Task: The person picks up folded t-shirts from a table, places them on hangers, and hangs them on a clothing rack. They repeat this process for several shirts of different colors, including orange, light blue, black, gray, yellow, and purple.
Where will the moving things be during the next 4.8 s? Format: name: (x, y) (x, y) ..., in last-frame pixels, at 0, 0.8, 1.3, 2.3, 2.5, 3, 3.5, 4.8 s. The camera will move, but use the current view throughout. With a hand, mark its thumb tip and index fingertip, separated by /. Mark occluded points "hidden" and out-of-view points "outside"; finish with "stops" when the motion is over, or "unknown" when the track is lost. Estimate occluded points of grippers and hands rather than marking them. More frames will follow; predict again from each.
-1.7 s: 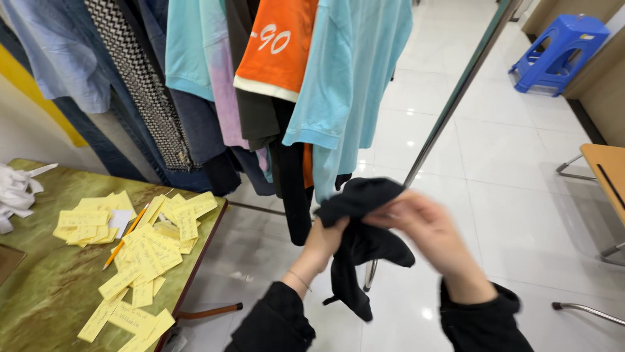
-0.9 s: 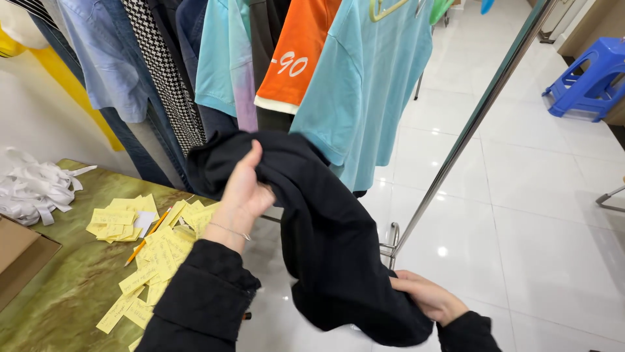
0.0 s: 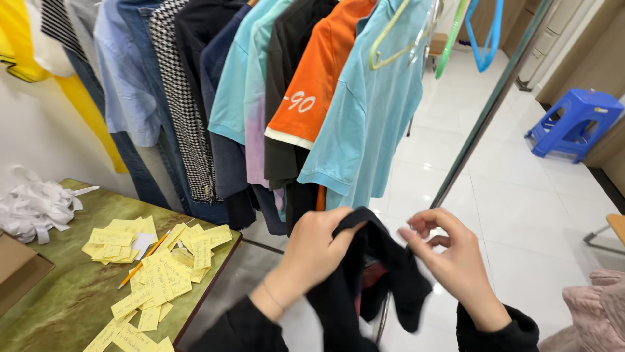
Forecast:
black t-shirt with graphic print: (366, 274) (336, 276) (380, 191) (349, 122) (357, 172) (333, 240) (316, 254) (372, 279)
pale green plastic hanger: (400, 34) (400, 34) (400, 34) (402, 43) (438, 127) (461, 254) (377, 221) (403, 197)
left hand: (363, 225)/(352, 238) (290, 188)/(300, 180) (329, 142)/(340, 121) (342, 85)/(347, 86) (345, 114)/(351, 112) (339, 176)/(341, 173) (334, 214)/(343, 211) (310, 192)/(272, 187)
right hand: (400, 232)/(400, 226) (381, 202)/(378, 209) (402, 138)/(389, 140) (404, 142)/(410, 108) (441, 220)/(450, 188) outside/(476, 310) (375, 299)/(380, 257) (545, 322)/(541, 315)

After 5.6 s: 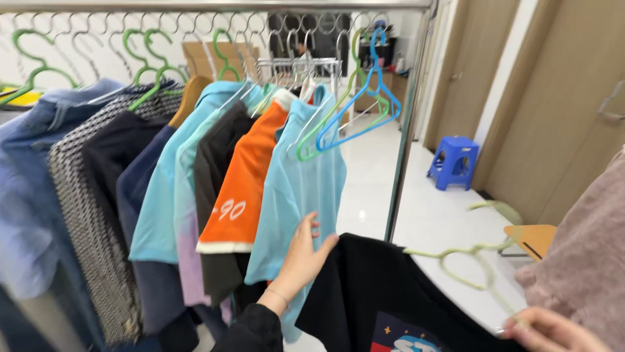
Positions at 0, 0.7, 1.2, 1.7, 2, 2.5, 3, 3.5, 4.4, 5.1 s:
black t-shirt with graphic print: (391, 303) (308, 201) (297, 136) (287, 150) (283, 165) (307, 213) outside stops
pale green plastic hanger: (469, 262) (334, 166) (333, 81) (320, 95) (320, 94) (320, 94) (320, 94) hidden hidden hidden
left hand: (337, 237)/(318, 215) (339, 196)/(323, 165) (327, 173)/(332, 156) (321, 183)/(320, 167) (313, 197)/(325, 184) (313, 235)/(314, 229) (218, 319)/(215, 301) unknown
right hand: (512, 328)/(506, 335) (330, 243)/(336, 236) (336, 114)/(337, 119) (317, 147)/(327, 131) (315, 184)/(323, 164) (334, 252)/(329, 240) (302, 285)/(291, 273) outside unknown

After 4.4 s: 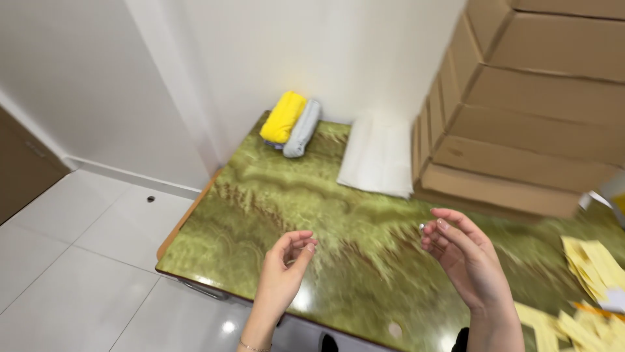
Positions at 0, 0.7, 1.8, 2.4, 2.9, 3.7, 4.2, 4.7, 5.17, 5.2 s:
gray t-shirt: (303, 128) (303, 128) (336, 185) (434, 301) outside outside hidden hidden hidden outside
left hand: (312, 245)/(313, 236) (306, 174)/(287, 173) (330, 242)/(326, 230) (401, 298)/(405, 293) outside outside outside unknown
right hand: (442, 225)/(435, 214) (337, 167)/(335, 166) (335, 182)/(336, 185) (473, 303)/(426, 287) outside outside unknown

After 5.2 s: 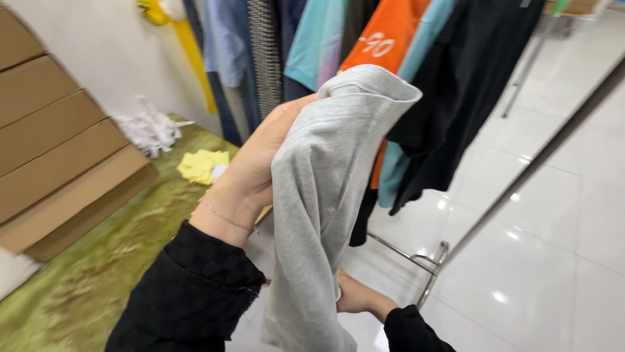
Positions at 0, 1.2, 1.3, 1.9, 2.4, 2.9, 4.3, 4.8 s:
gray t-shirt: (317, 205) (390, 212) (393, 214) (419, 277) (424, 278) (414, 235) (427, 128) (410, 210)
silver wire hanger: hidden hidden outside outside outside outside outside (532, 102)
left hand: (314, 101)/(317, 113) (368, 135)/(391, 141) (380, 131)/(404, 138) (464, 258)/(446, 207) (422, 194)/(453, 199) (384, 155)/(382, 165) (460, 61)/(474, 68) (397, 147)/(414, 135)
right hand: (329, 310)/(317, 269) (392, 260)/(402, 237) (404, 242)/(409, 224) (451, 217)/(446, 218) (467, 214)/(464, 203) (538, 232)/(527, 223) (534, 120)/(547, 78) unknown

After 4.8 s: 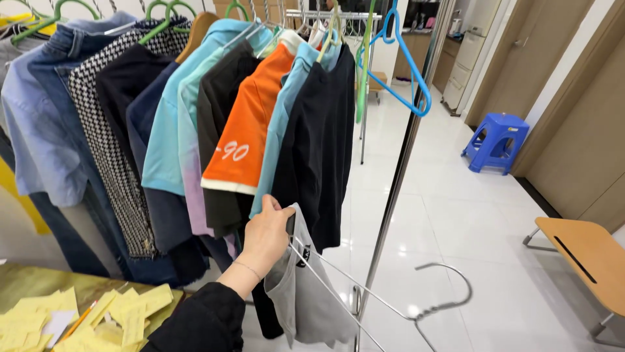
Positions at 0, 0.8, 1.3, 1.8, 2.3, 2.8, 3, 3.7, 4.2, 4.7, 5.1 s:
gray t-shirt: (308, 288) outside outside outside outside (377, 280) (342, 208) (314, 116) (329, 109) (321, 185) (317, 160)
silver wire hanger: (355, 192) (364, 319) (294, 346) (328, 320) (498, 295) (408, 245) (362, 198) (330, 61) (336, 30) (334, 35) hidden
left hand: (279, 231)/(290, 215) (285, 281)/(265, 281) (207, 300)/(200, 296) (267, 314)/(244, 322) (295, 277)/(285, 275) (363, 240)/(356, 229) (344, 195)/(334, 188) (321, 142)/(321, 117) (336, 133)/(338, 116) (310, 194)/(338, 189) (180, 289)/(202, 264)

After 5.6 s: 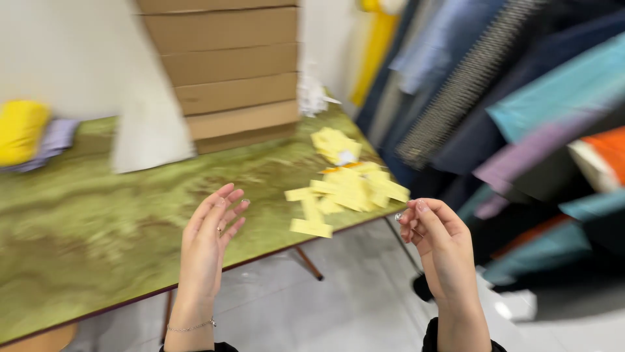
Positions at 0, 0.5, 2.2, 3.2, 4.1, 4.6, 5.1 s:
yellow t-shirt: (19, 132) (19, 132) (26, 137) (403, 234) (471, 331) (495, 254) (464, 297)
left hand: (222, 202)/(233, 188) outside (19, 129)/(4, 127) (373, 238)/(371, 247) (520, 300)/(512, 283) outside (510, 289)/(517, 240)
right hand: (420, 206)/(409, 208) (185, 183)/(180, 188) unknown

